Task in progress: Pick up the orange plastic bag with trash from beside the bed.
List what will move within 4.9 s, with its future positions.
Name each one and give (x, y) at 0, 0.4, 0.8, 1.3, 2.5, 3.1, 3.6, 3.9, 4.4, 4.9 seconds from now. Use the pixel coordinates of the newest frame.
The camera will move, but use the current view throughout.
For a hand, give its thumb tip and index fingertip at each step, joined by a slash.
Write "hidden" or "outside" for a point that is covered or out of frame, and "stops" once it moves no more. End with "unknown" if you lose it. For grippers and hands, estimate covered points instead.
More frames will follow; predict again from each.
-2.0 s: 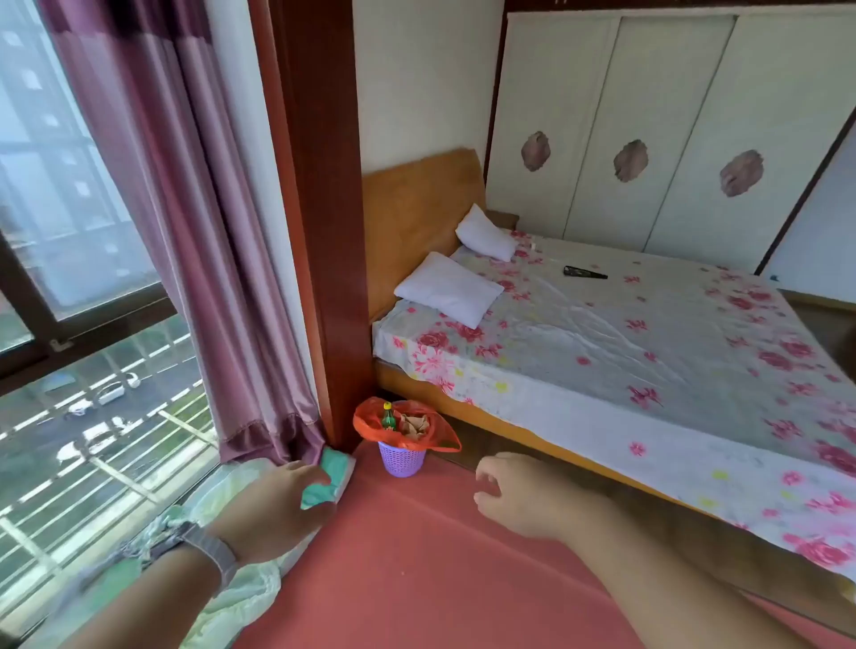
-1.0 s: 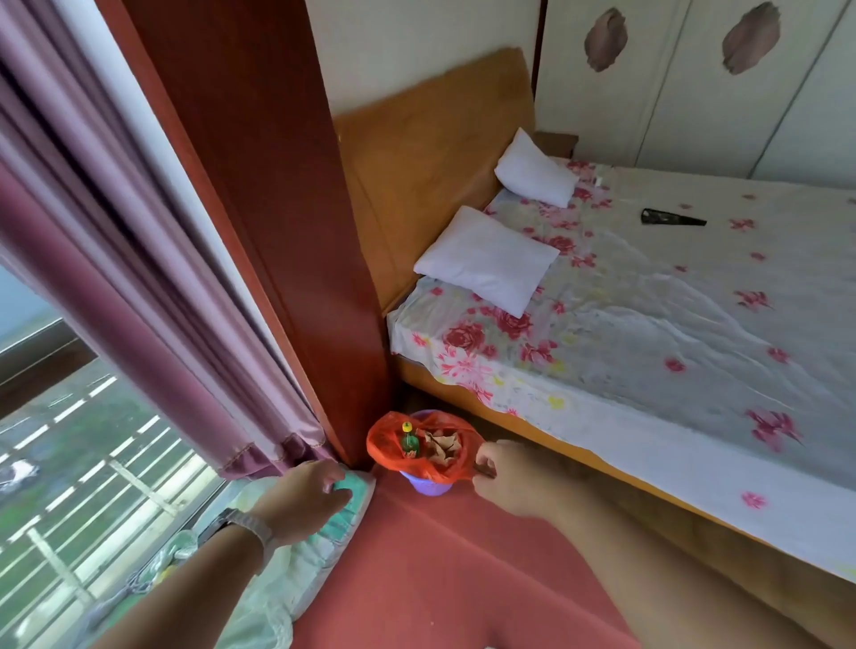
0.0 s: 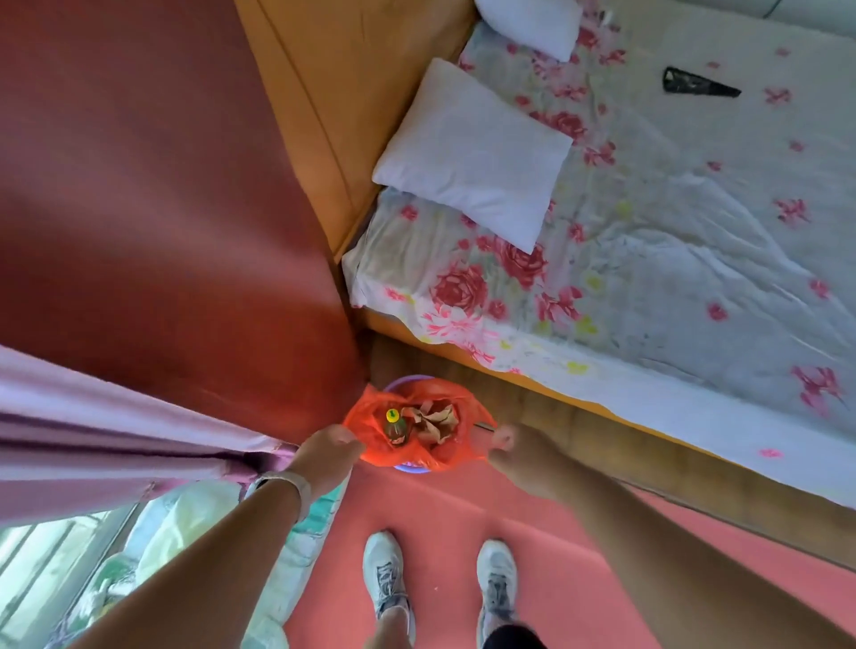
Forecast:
orange plastic trash bag: (420, 426) (420, 426) (420, 426) (420, 426) (416, 421) (417, 410) (413, 408) (412, 405) (428, 384) (436, 356)
left hand: (361, 444)/(361, 451) (381, 446)/(379, 459) (373, 456)/(373, 460) (362, 440)/(357, 445) (368, 457)/(364, 443) (371, 422)/(370, 426) (376, 396)/(372, 400) (382, 385)/(382, 385) (395, 362)/(395, 356) (408, 293)/(411, 279)
right hand: (486, 452)/(487, 449) (485, 446)/(487, 448) (478, 463)/(475, 467) (478, 444)/(480, 449) (459, 420)/(457, 430) (451, 414)/(455, 425) (447, 402)/(447, 411) (447, 396)/(440, 404) (458, 368)/(454, 376) (491, 308)/(490, 323)

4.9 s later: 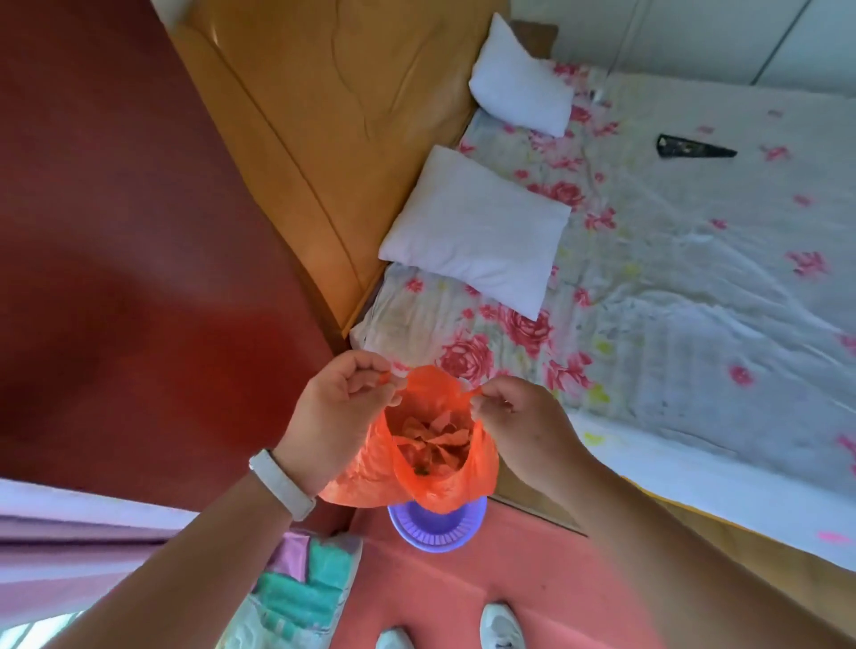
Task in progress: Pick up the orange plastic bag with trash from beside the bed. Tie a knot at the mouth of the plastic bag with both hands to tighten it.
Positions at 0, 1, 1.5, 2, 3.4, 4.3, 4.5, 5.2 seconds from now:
orange plastic trash bag: (421, 448) (346, 462) (357, 479) (388, 472) (221, 403) (272, 338) (290, 321) (366, 378)
left hand: (389, 386)/(390, 372) outside/(529, 51) (418, 28)/(474, 48) outside unknown
right hand: (476, 397)/(474, 415) outside (458, 87)/(472, 115) (359, 117)/(334, 186) outside outside outside unknown

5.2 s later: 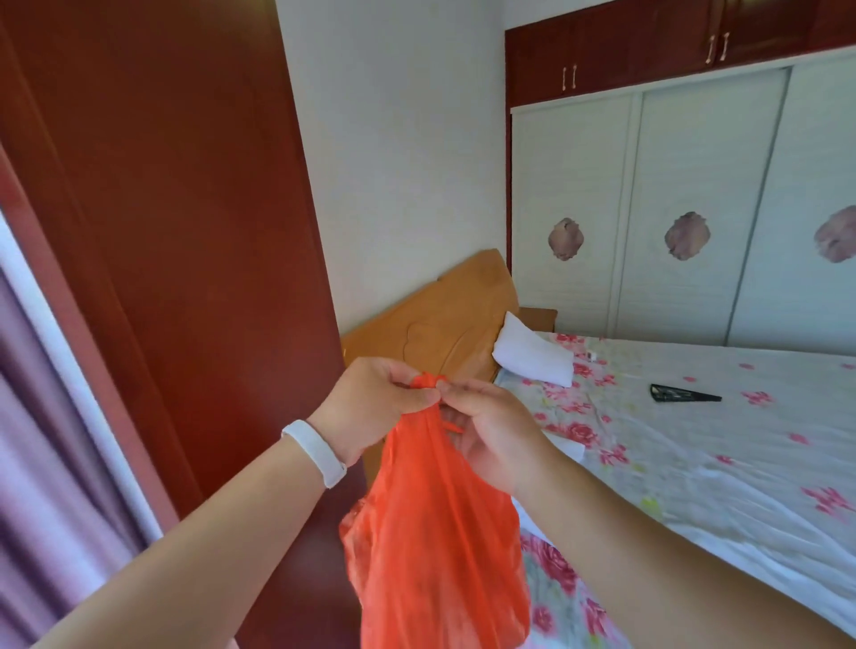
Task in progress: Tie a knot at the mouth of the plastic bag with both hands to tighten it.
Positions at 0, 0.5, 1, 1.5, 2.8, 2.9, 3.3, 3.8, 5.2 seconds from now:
orange plastic trash bag: (435, 535) (398, 558) (388, 564) (412, 548) (406, 534) (414, 532) (469, 538) (507, 578) (464, 587)
left hand: (442, 394)/(442, 396) (406, 399)/(415, 410) (387, 398)/(396, 395) (368, 416)/(365, 409) (343, 391)/(340, 397) (324, 401)/(320, 406) (333, 421)/(329, 426) (378, 405)/(377, 414) (529, 368)/(537, 383)
right hand: (431, 386)/(418, 384) (412, 390)/(402, 404) (411, 396)/(412, 402) (429, 398)/(427, 403) (507, 392)/(513, 391) (538, 404)/(545, 399) (650, 435)/(654, 432) (680, 428)/(694, 432) (506, 497)/(513, 454)

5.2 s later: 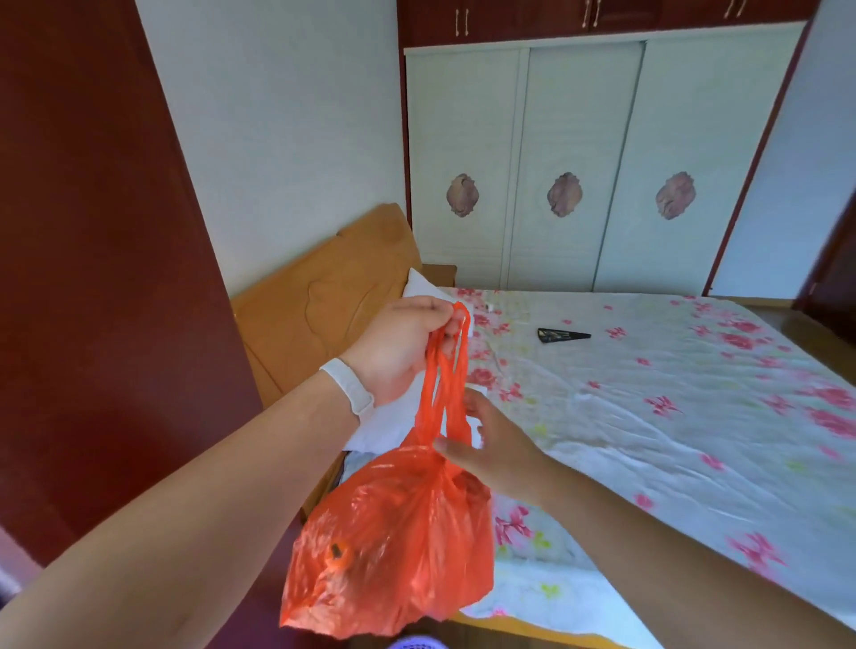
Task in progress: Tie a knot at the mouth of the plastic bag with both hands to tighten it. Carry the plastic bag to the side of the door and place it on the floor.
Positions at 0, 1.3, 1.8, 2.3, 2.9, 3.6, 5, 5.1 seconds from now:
orange plastic trash bag: (399, 535) outside outside outside outside outside outside outside
left hand: (451, 311)/(461, 325) outside unknown
right hand: (433, 442)/(436, 400) outside outside outside outside outside outside outside

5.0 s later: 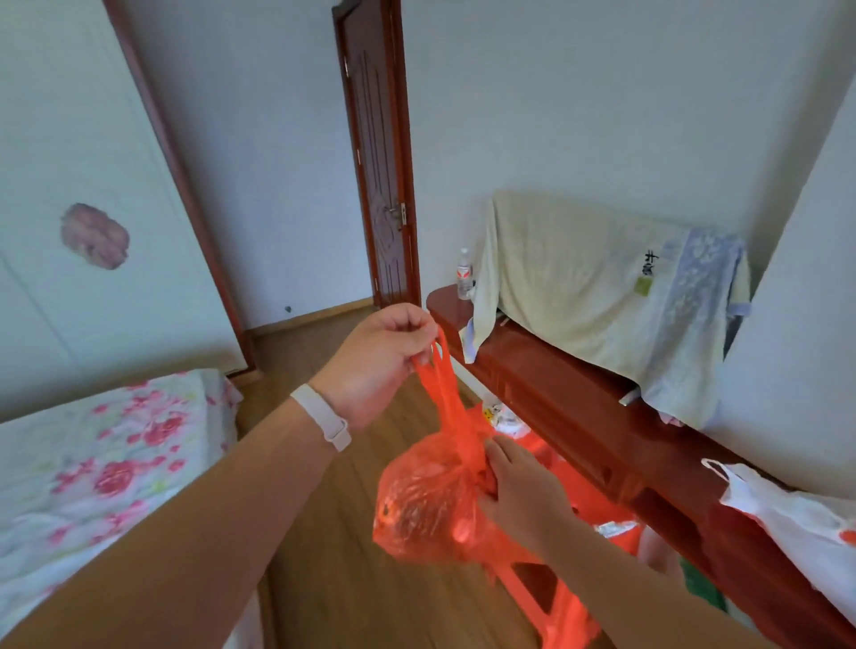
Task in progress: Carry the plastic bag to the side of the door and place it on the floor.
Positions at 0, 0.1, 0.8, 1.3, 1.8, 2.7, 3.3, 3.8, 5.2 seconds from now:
orange plastic trash bag: (441, 498) (419, 471) (278, 348) (297, 304) (305, 261) (302, 230) (339, 215) (359, 220) (409, 310)
left hand: (436, 330)/(436, 345) (413, 314)/(415, 324) (270, 245)/(267, 246) (298, 225)/(296, 226) (306, 197)/(305, 197) (312, 184)/(309, 183) (352, 181)/(348, 179) (371, 188)/(370, 187) (414, 303)/(415, 304)
right hand: (477, 498)/(481, 450) (457, 467)/(461, 424) (321, 355)/(335, 336) (322, 314)/(329, 301) (325, 273)/(331, 263) (324, 242)/(333, 235) (353, 232)/(362, 227) (373, 237)/(385, 234) (404, 295)/(408, 299)

